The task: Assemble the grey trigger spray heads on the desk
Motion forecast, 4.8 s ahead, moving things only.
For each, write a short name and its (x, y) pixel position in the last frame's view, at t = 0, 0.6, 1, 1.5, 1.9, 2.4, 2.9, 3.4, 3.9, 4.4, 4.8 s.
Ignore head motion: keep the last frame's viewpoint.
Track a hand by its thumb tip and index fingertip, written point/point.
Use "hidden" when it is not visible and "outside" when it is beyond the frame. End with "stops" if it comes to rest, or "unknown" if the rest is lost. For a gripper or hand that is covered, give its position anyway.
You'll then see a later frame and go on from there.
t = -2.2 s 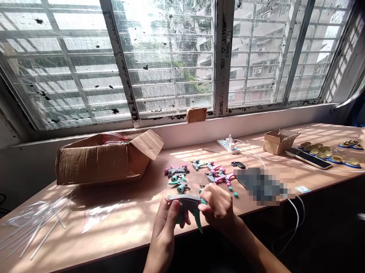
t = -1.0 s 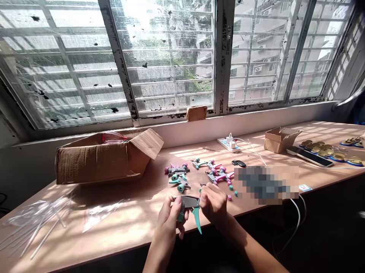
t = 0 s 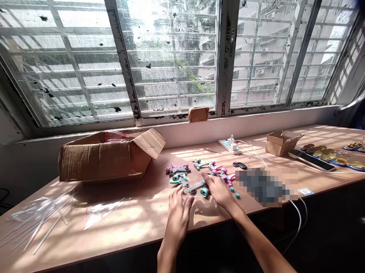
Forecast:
grey spray head with teal trigger: (197, 187) (206, 191) stops
grey spray head with teal trigger: (183, 182) (180, 193) (182, 195) (175, 194) (174, 194) (177, 192) (178, 198) (180, 197) (182, 198) (188, 196) (188, 195)
small teal nozzle cap: hidden (224, 196) (223, 194) (201, 191) (187, 192) (189, 189) (191, 191) (193, 191) (196, 192) (201, 192) (200, 191)
left hand: (190, 197)/(189, 189) (185, 198)/(182, 199) (187, 201)/(185, 198) (176, 194)/(172, 192) (177, 194)/(173, 192) (183, 200)/(175, 188) (189, 199)/(186, 195) (190, 200)/(189, 197) (191, 201)/(189, 199) (186, 193)/(194, 199) (185, 193)/(192, 197)
right hand: (201, 173)/(211, 189) (222, 184)/(221, 183) (226, 195)/(225, 196) (201, 193)/(200, 191) (187, 195)/(187, 194) (188, 191)/(188, 190) (190, 185)/(192, 198) (188, 196)/(190, 197) (191, 188)/(195, 201) (198, 197)/(201, 193) (205, 185)/(200, 191)

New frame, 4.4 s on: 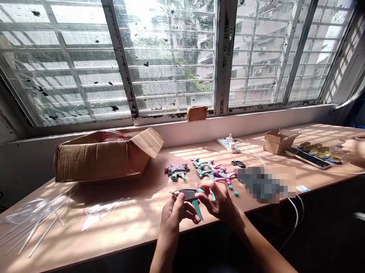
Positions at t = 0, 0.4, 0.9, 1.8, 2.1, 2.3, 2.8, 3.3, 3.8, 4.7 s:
grey spray head with teal trigger: (187, 195) (187, 195) (188, 196) (190, 209) (190, 201) (193, 207) (190, 208) (190, 204) (191, 197) (190, 198)
left hand: (185, 192)/(194, 198) (184, 192)/(191, 196) (186, 194)/(193, 200) (200, 214)/(200, 215) (197, 204)/(197, 219) (196, 202)/(202, 227) (193, 205)/(195, 211) (196, 203)/(196, 207) (197, 199)/(195, 203) (197, 198)/(195, 205)
right hand: (198, 196)/(200, 191) (204, 183)/(199, 190) (202, 192)/(199, 191) (209, 202)/(208, 213) unknown

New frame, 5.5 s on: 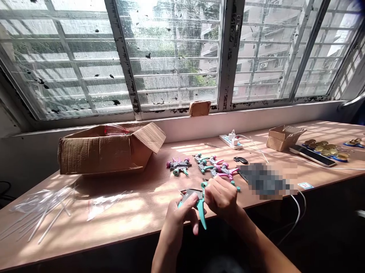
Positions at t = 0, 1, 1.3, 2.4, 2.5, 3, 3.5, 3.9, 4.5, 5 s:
grey spray head with teal trigger: (206, 183) (206, 183) (206, 183) (208, 189) (202, 182) (199, 179) (199, 181) (200, 183) stops
grey spray head with teal trigger: (192, 196) (189, 190) (170, 192) (173, 193) stops
small teal nozzle cap: (233, 183) (233, 183) hidden hidden hidden (207, 176) (207, 176) (209, 178) stops
left hand: (198, 192)/(199, 207) (195, 192)/(194, 195) (173, 191)/(177, 183) (214, 201)/(209, 186) (210, 196)/(200, 179) (206, 193)/(195, 176) (197, 187)/(187, 177) (199, 187)/(195, 180) (199, 187)/(191, 182) (199, 189)/(190, 183)
right hand: (204, 186)/(208, 198) (198, 175)/(203, 192) (208, 173)/(212, 181) (222, 180)/(219, 181) (216, 177)/(215, 181) (209, 177)/(207, 175) (207, 179)/(204, 176) (208, 179)/(203, 181) (205, 175)/(211, 188) (207, 174)/(209, 186)

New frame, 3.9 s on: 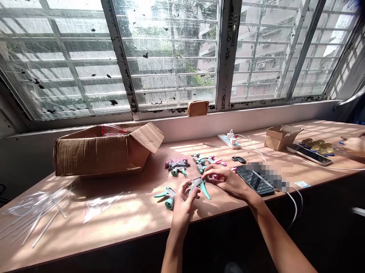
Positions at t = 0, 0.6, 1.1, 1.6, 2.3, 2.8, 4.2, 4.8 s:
grey spray head with teal trigger: (196, 184) (195, 186) (194, 187) (195, 189) (200, 191) (197, 191) (192, 202) (187, 197)
small teal nozzle cap: (206, 178) (204, 181) (205, 180) (208, 184) (211, 186) (207, 183) hidden (200, 192)
left hand: (197, 187)/(193, 180) (196, 188)/(188, 182) (196, 190)/(188, 184) (195, 193)/(186, 186) (201, 194)/(193, 186) (199, 196)/(191, 187) (193, 202)/(187, 189) (190, 197)/(184, 187)
right hand: (206, 179)/(200, 181) (203, 176)/(209, 189) (204, 175)/(206, 186) (209, 179)/(210, 192) (210, 178)/(216, 194) (211, 174)/(214, 190) (202, 192)/(210, 205) (198, 193)/(203, 198)

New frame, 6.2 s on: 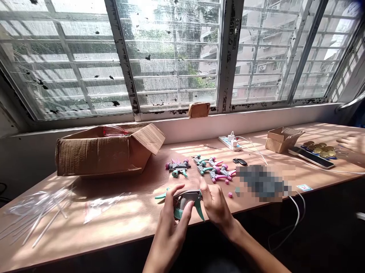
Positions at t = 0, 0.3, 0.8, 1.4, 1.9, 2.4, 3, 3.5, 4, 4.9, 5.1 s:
grey spray head with teal trigger: (190, 198) (191, 200) (194, 198) (189, 196) (188, 197) (190, 199) (186, 197) (180, 191) (171, 192) (162, 199) (162, 199)
grey spray head with teal trigger: (164, 195) (164, 195) (164, 195) (164, 195) (164, 195) (164, 195) (164, 195) (164, 195) (149, 189) (152, 190) (152, 190)
grey spray head with teal trigger: (180, 172) (180, 172) (180, 172) (180, 172) (180, 172) (180, 172) (180, 172) (180, 172) (180, 172) (190, 190) (189, 192)
small teal nozzle cap: hidden hidden hidden hidden hidden hidden hidden (191, 185) (179, 188) hidden hidden
left hand: (191, 203)/(184, 186) (193, 203)/(185, 185) (194, 201)/(186, 183) (194, 198)/(182, 180) (193, 199)/(182, 181) (194, 199)/(181, 181) (193, 197)/(181, 181) (185, 192)/(181, 184) (171, 184)/(170, 180) (197, 197)/(197, 186) (197, 203)/(191, 185)
right hand: (200, 183)/(202, 202) (204, 186)/(203, 203) (206, 185)/(207, 201) (202, 181)/(204, 200) (202, 184)/(204, 201) (203, 186)/(205, 201) (200, 183)/(206, 199) (199, 177)/(203, 188) (224, 180)/(226, 181) (221, 180)/(217, 181) (215, 183)/(213, 184)

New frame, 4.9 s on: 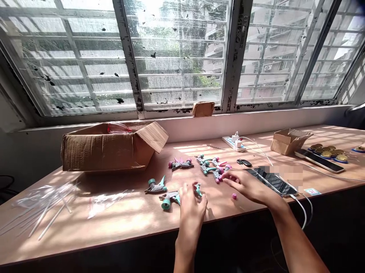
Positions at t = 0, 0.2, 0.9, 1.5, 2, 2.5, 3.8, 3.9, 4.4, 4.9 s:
grey spray head with teal trigger: (194, 190) (193, 192) (198, 180) (201, 182) (202, 189) (201, 189) (202, 190) stops
small teal nozzle cap: hidden hidden (208, 178) (212, 179) (215, 182) (215, 186) (216, 188) (216, 189) (219, 190) (219, 190)
left hand: (201, 197)/(200, 186) (200, 203)/(194, 184) (204, 196)/(196, 177) (193, 188)/(181, 176) (196, 189)/(191, 179) (194, 190)/(189, 179) (195, 192)/(190, 183) (196, 193)/(192, 184) (198, 194)/(196, 186) (197, 196)/(197, 191)
right hand: (225, 181)/(221, 182) (219, 183)/(217, 184) (209, 180)/(207, 179) (212, 183)/(209, 178) (219, 185)/(212, 186) (215, 189)/(214, 187) (216, 194)/(213, 190) (218, 190)/(214, 194) (219, 191)/(213, 189) (220, 186)/(215, 197)

